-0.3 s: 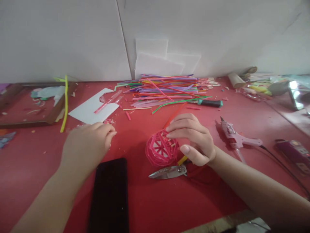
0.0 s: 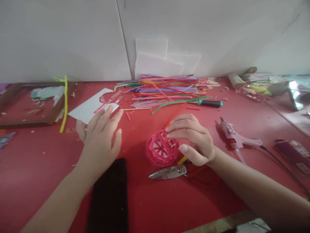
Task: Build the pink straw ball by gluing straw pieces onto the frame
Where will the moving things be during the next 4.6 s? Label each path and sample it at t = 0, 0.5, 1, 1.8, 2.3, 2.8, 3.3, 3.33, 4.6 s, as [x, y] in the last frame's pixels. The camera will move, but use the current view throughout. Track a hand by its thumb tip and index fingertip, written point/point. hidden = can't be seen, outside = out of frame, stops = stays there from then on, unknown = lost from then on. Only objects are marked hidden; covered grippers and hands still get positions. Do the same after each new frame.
pink straw ball frame: [161, 149] [162, 149] [158, 142] [157, 143] [157, 143] [157, 145] [159, 148] [159, 148] [153, 143]
left hand: [120, 129]/[123, 113] [148, 161]/[149, 130] [148, 156]/[146, 130] [127, 132]/[128, 138] [158, 166]/[142, 125] [148, 153]/[148, 132] [149, 155]/[151, 134] [149, 156]/[151, 134] [147, 152]/[140, 129]
right hand: [179, 148]/[167, 140] [169, 173]/[166, 133] [169, 155]/[171, 115] [165, 163]/[165, 116] [168, 161]/[160, 121] [175, 166]/[161, 138] [167, 180]/[152, 161] [167, 180]/[152, 161] [174, 135]/[175, 141]

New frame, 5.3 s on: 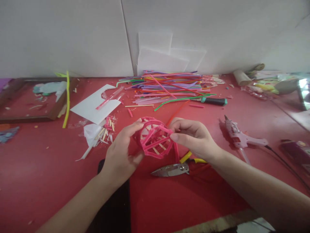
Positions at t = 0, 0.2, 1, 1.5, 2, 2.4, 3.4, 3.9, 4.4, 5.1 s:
pink straw ball frame: [155, 138] [155, 138] [153, 137] [153, 137] [154, 138] [153, 139] [149, 140] [150, 139] [152, 143] [160, 147]
pink hot glue gun: [237, 135] [237, 135] [237, 135] [237, 135] [237, 135] [242, 127] [250, 117] [209, 131] [210, 149] [202, 170]
left hand: [144, 146]/[142, 125] [144, 145]/[142, 124] [148, 146]/[141, 127] [155, 152]/[144, 127] [159, 152]/[145, 128] [158, 158]/[144, 125] [153, 151]/[139, 125] [155, 148]/[144, 124] [157, 152]/[146, 124] [158, 155]/[154, 129]
right hand: [168, 136]/[172, 139] [169, 136]/[173, 139] [174, 131]/[171, 134] [177, 120]/[182, 121] [199, 94]/[199, 113] [204, 111]/[204, 114] [235, 117]/[238, 110] [203, 130]/[201, 123] [197, 143]/[194, 136] [194, 162]/[189, 156]

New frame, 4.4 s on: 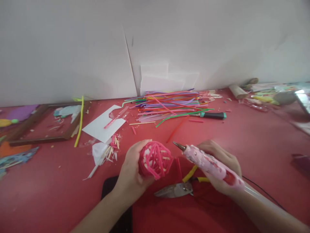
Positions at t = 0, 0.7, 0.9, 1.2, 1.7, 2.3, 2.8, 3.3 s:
pink straw ball frame: [155, 160] [162, 164] stops
pink hot glue gun: [212, 166] [205, 190] [205, 190] [207, 190] [207, 190] [205, 188] stops
left hand: [160, 169]/[149, 142] [160, 173]/[156, 147] stops
right hand: [198, 160]/[194, 153] [196, 181]/[191, 174] [195, 178]/[191, 176] [197, 176]/[193, 175] [198, 176]/[192, 175] [200, 180]/[193, 176] [201, 180]/[194, 178] [214, 200]/[196, 179]

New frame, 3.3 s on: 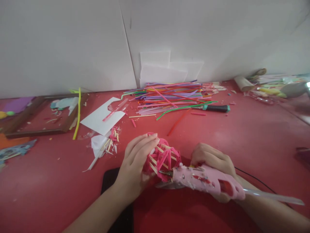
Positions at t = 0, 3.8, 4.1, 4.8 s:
pink straw ball frame: [162, 159] hidden [154, 155] [155, 151]
pink hot glue gun: [207, 181] [217, 165] [209, 144] [234, 145]
right hand: [219, 194]/[197, 172] [210, 168]/[205, 163] [210, 149]/[206, 143] [225, 124]/[219, 123]

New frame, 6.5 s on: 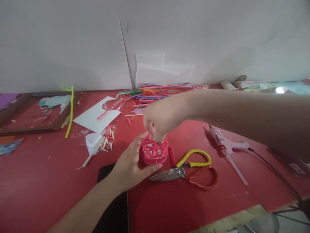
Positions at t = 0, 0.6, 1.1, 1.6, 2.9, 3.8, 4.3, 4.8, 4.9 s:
pink straw ball frame: [154, 149] [154, 149] [154, 149] [155, 149] [155, 149] [155, 154] [157, 155] stops

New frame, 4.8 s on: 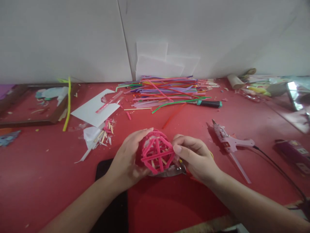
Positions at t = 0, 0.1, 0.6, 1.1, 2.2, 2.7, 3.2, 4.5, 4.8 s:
pink straw ball frame: [156, 151] [157, 151] [158, 152] [160, 153] [157, 151] [153, 149] [153, 144] [161, 145] [160, 145]
pink hot glue gun: [226, 138] [226, 138] [226, 138] [226, 138] [226, 138] [226, 138] [227, 134] [220, 131] [211, 138]
left hand: [158, 162]/[153, 132] [158, 162]/[153, 133] [159, 162]/[152, 133] [160, 167]/[153, 135] [160, 161]/[152, 133] [154, 159]/[146, 131] [156, 168]/[140, 123] [161, 139]/[161, 138] [162, 138]/[161, 140]
right hand: [173, 147]/[175, 156] [173, 147]/[175, 156] [170, 153]/[170, 140] [164, 159]/[164, 144] [178, 152]/[171, 139] [170, 154]/[172, 149] [217, 132]/[215, 123] [206, 137]/[206, 139] [200, 145]/[195, 142]

